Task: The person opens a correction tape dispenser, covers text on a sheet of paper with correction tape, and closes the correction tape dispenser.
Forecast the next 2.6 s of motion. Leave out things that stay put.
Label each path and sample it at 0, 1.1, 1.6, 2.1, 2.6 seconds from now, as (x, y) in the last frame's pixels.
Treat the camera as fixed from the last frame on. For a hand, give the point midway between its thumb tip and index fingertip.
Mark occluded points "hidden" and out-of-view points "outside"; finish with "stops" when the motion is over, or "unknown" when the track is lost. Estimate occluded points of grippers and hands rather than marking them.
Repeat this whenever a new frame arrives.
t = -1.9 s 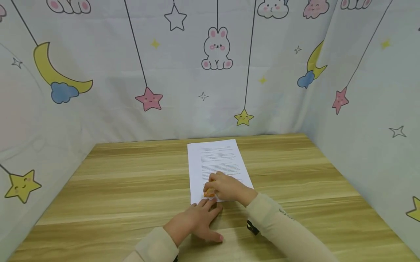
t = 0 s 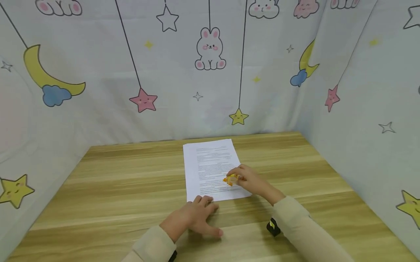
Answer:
yellow correction tape dispenser: (232, 180) (221, 178) (222, 178) (221, 182) hidden
left hand: (217, 217) (212, 180) (209, 181) (207, 179) unknown
right hand: (228, 178) (215, 171) (215, 171) (214, 182) unknown

